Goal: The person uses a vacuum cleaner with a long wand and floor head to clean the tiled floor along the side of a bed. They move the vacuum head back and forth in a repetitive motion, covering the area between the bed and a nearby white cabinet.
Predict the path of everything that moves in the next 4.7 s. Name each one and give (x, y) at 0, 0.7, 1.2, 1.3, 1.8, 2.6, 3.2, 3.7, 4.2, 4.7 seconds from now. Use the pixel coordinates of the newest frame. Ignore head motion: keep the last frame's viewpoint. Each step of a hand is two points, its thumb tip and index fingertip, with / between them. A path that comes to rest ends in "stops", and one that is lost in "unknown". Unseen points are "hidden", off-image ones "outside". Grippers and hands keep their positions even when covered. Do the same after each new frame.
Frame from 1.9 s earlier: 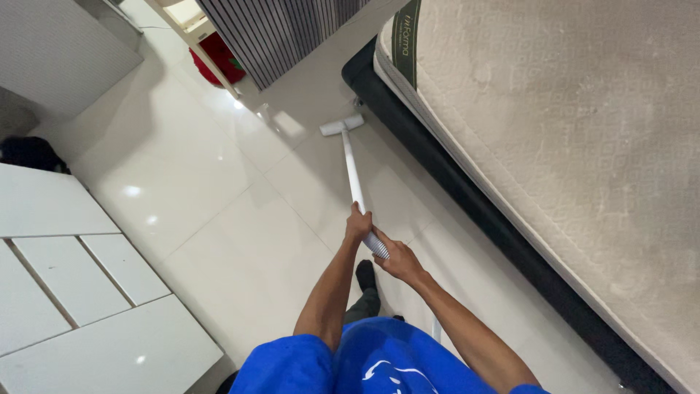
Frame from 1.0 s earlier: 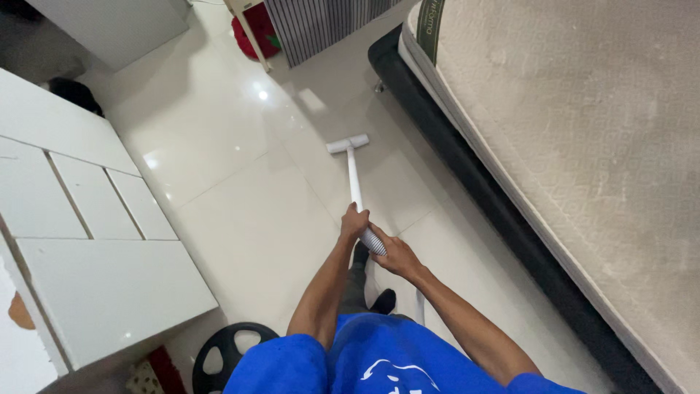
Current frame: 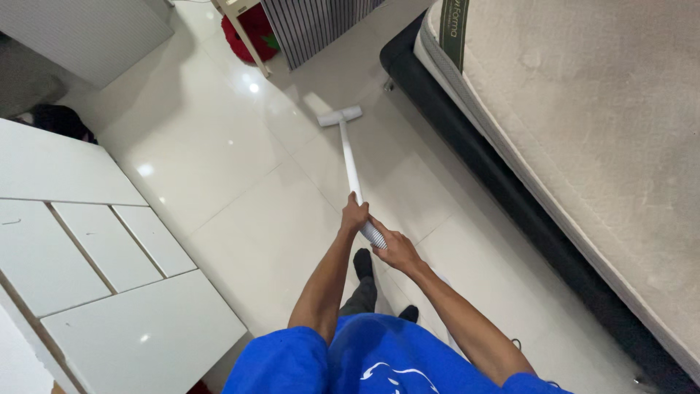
white vacuum wand with floor head: (353, 176) (370, 190) (411, 212) (415, 214) (421, 190) (420, 185) (450, 231) (457, 238) (440, 215) (426, 195)
left hand: (366, 201)/(350, 190) (382, 209)/(365, 200) (418, 232)/(398, 219) (423, 234)/(404, 221) (423, 219)/(406, 204) (425, 208)/(407, 193) (450, 249)/(433, 232) (454, 256)/(437, 240) (438, 238)/(422, 223) (425, 221)/(410, 204)
right hand: (373, 248)/(370, 213) (392, 257)/(387, 220) (430, 290)/(430, 249) (436, 293)/(435, 252) (430, 269)/(437, 234) (438, 259)/(442, 222) (456, 307)/(464, 270) (464, 319)/(471, 281) (448, 296)/(455, 259) (436, 276)/(442, 239)

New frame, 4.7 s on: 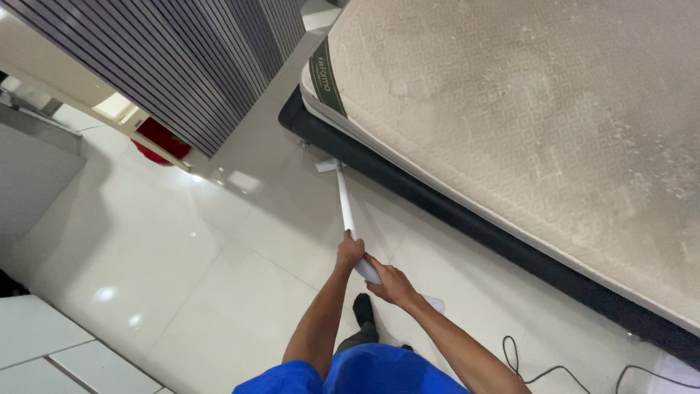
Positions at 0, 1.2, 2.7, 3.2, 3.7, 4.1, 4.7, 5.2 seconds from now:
white vacuum wand with floor head: (348, 217) (328, 254) (301, 209) (301, 201) (284, 199) (275, 195) (297, 209) (326, 227)
left hand: (359, 239)/(345, 227) (345, 269)/(330, 262) (319, 229)/(306, 223) (321, 220)/(308, 216) (305, 219)/(293, 214) (298, 218)/(285, 210) (317, 230)/(302, 223) (342, 246)/(328, 237)
right hand: (368, 285)/(365, 251) (355, 321)/(344, 285) (325, 267)/(315, 235) (330, 249)/(316, 221) (309, 249)/(297, 220) (283, 247)/(289, 222) (312, 267)/(315, 240) (341, 290)/(341, 258)

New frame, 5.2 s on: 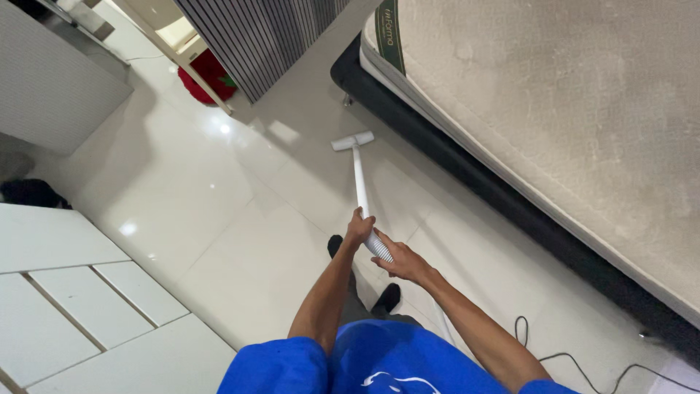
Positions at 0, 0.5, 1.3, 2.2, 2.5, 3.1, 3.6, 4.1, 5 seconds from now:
white vacuum wand with floor head: (362, 195) (371, 196) (373, 172) (399, 205) (419, 220) (422, 227) (387, 210) (369, 186) (397, 214)
left hand: (373, 218)/(358, 206) (378, 221)/(363, 210) (385, 198)/(368, 189) (413, 227)/(391, 214) (427, 244)/(406, 228) (424, 246)/(408, 231) (394, 232)/(378, 221) (380, 214)/(362, 203) (408, 235)/(387, 222)
right hand: (374, 261)/(376, 229) (377, 264)/(382, 231) (383, 232)/(390, 203) (410, 272)/(417, 240) (428, 292)/(434, 258) (433, 301)/(436, 266) (408, 282)/(408, 247) (393, 255)/(391, 222) (421, 287)/(418, 253)

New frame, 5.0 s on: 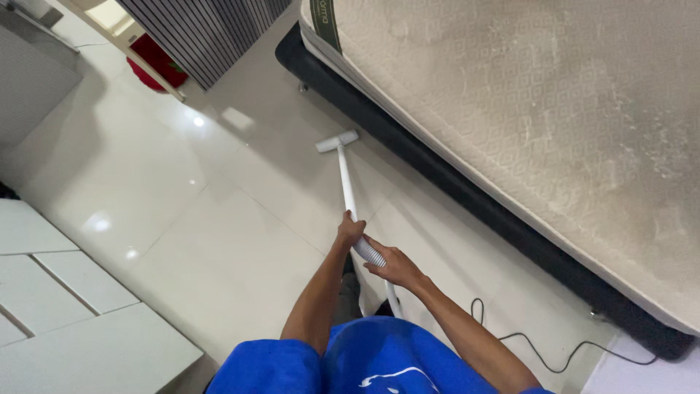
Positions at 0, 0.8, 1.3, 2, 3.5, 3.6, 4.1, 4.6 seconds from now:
white vacuum wand with floor head: (349, 198) (391, 218) (370, 192) (349, 157) (424, 246) (424, 244) (415, 226) (373, 201)
left hand: (364, 220)/(346, 208) (395, 241)/(381, 227) (379, 220)/(363, 207) (359, 186)/(343, 175) (423, 266)/(410, 247) (422, 263)/(411, 247) (409, 240)/(402, 227) (375, 222)/(364, 210)
right hand: (367, 268)/(365, 235) (399, 292)/(405, 260) (384, 266)/(387, 236) (355, 222)/(362, 193) (412, 315)/(424, 284) (412, 312)/(425, 281) (398, 286)/(412, 255) (372, 272)/(378, 238)

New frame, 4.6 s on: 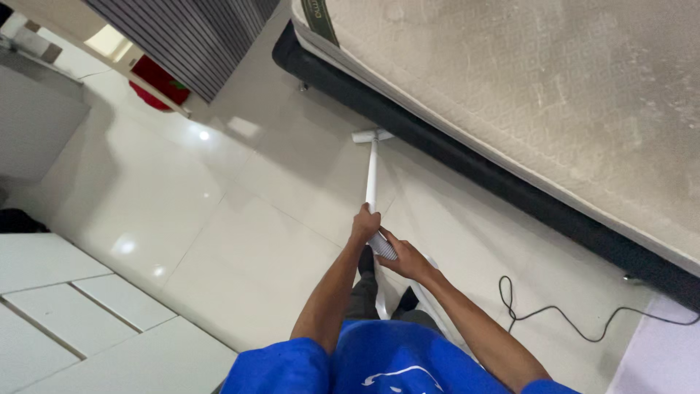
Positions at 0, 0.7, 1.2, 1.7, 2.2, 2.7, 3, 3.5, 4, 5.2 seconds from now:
white vacuum wand with floor head: (371, 192) (342, 197) (340, 191) (326, 161) (310, 142) (317, 151) (325, 162) (329, 188) (317, 180) (302, 157)
left hand: (376, 213)/(365, 202) (358, 214)/(343, 209) (357, 213)/(340, 207) (345, 189)/(328, 180) (331, 174)/(315, 164) (341, 179)/(324, 171) (348, 187)/(331, 180) (346, 198)/(331, 196) (336, 193)/(322, 190) (325, 181)/(309, 175)
right hand: (377, 260)/(379, 226) (367, 255)/(359, 224) (367, 253)/(359, 222) (353, 223)/(345, 191) (332, 201)/(330, 172) (340, 209)/(338, 178) (349, 221)/(344, 186) (351, 244)/(345, 207) (336, 241)/(334, 202) (316, 217)/(317, 183)

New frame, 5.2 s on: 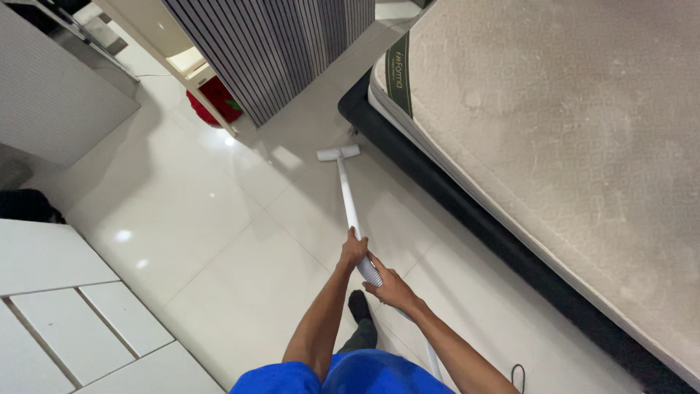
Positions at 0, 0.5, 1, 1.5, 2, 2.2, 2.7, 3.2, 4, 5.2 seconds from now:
white vacuum wand with floor head: (351, 213) (360, 218) (362, 224) (358, 224) (352, 213) (351, 214) (357, 219) (371, 223) (389, 209) (408, 241)
left hand: (366, 237)/(349, 226) (371, 240)/(355, 229) (372, 242)/(358, 233) (370, 243)/(355, 236) (365, 237)/(351, 228) (365, 238)/(351, 229) (372, 238)/(357, 231) (380, 241)/(366, 231) (392, 235)/(379, 221) (407, 264)/(394, 249)
right hand: (363, 286)/(367, 248) (368, 288)/(372, 251) (380, 294)/(379, 252) (380, 291)/(377, 253) (373, 282)/(370, 246) (371, 282)/(369, 248) (379, 285)/(376, 249) (385, 291)/(385, 254) (393, 283)/(399, 247) (411, 321)/(416, 284)

